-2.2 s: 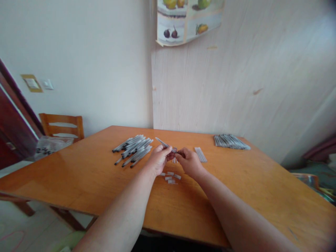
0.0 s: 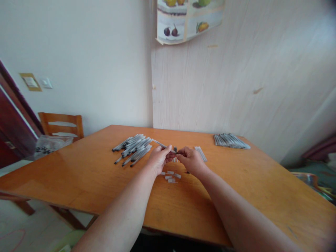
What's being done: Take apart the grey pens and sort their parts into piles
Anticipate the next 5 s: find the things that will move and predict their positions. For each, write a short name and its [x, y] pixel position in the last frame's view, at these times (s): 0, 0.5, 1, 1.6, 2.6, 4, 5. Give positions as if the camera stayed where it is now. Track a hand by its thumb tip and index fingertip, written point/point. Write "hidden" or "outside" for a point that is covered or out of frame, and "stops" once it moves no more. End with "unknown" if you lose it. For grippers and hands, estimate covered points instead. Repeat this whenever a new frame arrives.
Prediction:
black pen tip: [177, 153] [182, 154] [190, 164] [186, 167] [181, 169] hidden hidden
right hand: [178, 156]/[178, 156] [184, 156]/[183, 157] [193, 167]/[193, 167] [193, 166]/[193, 168] [183, 167]/[179, 168] unknown

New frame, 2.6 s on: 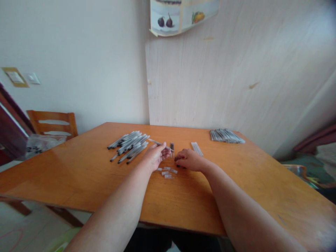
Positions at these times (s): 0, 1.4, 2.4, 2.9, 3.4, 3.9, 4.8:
grey pen (translucent barrel): [160, 145] [160, 144] [161, 144] [146, 141] [151, 142] [154, 142] [155, 142]
black ink refill: hidden hidden [165, 146] [173, 144] [178, 147] [174, 151] [174, 150]
left hand: [166, 144]/[167, 147] [167, 144]/[167, 147] [167, 144]/[166, 145] [151, 137]/[151, 139] [159, 140]/[157, 143] [161, 141]/[159, 144] [164, 143]/[162, 146]

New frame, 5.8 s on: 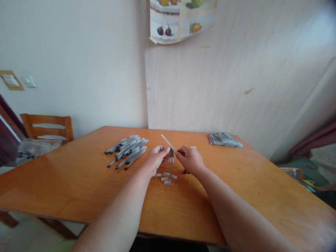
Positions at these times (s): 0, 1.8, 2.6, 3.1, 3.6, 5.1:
grey pen (translucent barrel): [169, 143] [200, 153] stops
grey pen (translucent barrel): hidden hidden hidden [135, 155] [142, 157] [175, 151]
left hand: [171, 149]/[168, 152] [155, 142]/[154, 146] [141, 149]/[140, 151] [141, 156]/[139, 158] [147, 156]/[145, 158] [178, 153]/[179, 154]

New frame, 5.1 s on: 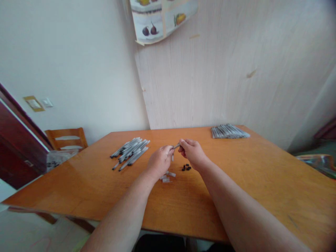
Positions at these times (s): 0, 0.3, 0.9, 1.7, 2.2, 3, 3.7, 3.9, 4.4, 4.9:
grey pen (translucent barrel): [171, 149] [171, 150] [166, 153] [153, 147] [153, 148] [154, 149] [158, 145] stops
clear pen cap: [180, 144] [179, 145] [184, 139] [169, 155] [161, 169] stops
black pen tip: hidden hidden [174, 149] hidden hidden [155, 162] [166, 155] [168, 152] stops
left hand: [174, 151]/[176, 152] [174, 151]/[176, 154] [172, 151]/[174, 156] [155, 144]/[157, 147] [155, 144]/[157, 147] [155, 147]/[157, 145] [160, 146]/[161, 143] [160, 145]/[161, 144] [161, 144]/[160, 146] [162, 144]/[161, 147]
right hand: [180, 139]/[181, 148] [180, 139]/[180, 148] [188, 135]/[187, 142] [169, 159]/[169, 159] [166, 167]/[164, 167] [166, 164]/[164, 165] [166, 155]/[167, 160] [167, 153]/[168, 158] stops

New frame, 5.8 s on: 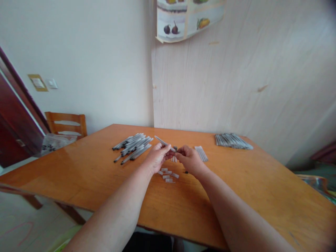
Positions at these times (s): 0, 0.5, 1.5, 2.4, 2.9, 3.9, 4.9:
grey pen (translucent barrel): [165, 144] [165, 144] [164, 146] [164, 146] [164, 146] [164, 146] [149, 144]
black pen tip: [176, 152] [177, 152] [178, 151] [188, 164] [190, 166] hidden hidden
left hand: [172, 146]/[170, 147] [172, 146]/[170, 147] [169, 145]/[168, 147] [168, 146]/[167, 147] [168, 146]/[168, 148] [169, 146]/[169, 148] [153, 140]/[152, 141]
right hand: [175, 153]/[177, 156] [175, 154]/[178, 154] [178, 154]/[180, 156] [190, 166]/[190, 166] [191, 164]/[191, 166] [188, 152]/[188, 155] [186, 152]/[187, 156]

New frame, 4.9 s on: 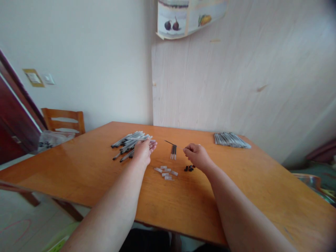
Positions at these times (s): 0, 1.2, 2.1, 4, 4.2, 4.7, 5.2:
grey pen (translucent barrel): [148, 141] [157, 143] [181, 139] [204, 151] [204, 151] [204, 151] hidden
black ink refill: [174, 145] [176, 152] stops
grey capped pen: hidden hidden hidden hidden [139, 148] [142, 149] [148, 148]
left hand: [152, 138]/[151, 139] [163, 143]/[162, 145] [171, 144]/[170, 147] unknown
right hand: [185, 150]/[186, 154] [179, 152]/[181, 159] [187, 148]/[189, 151] [211, 146]/[209, 148] [209, 145]/[208, 148] [208, 144]/[206, 147] [203, 144]/[201, 146]

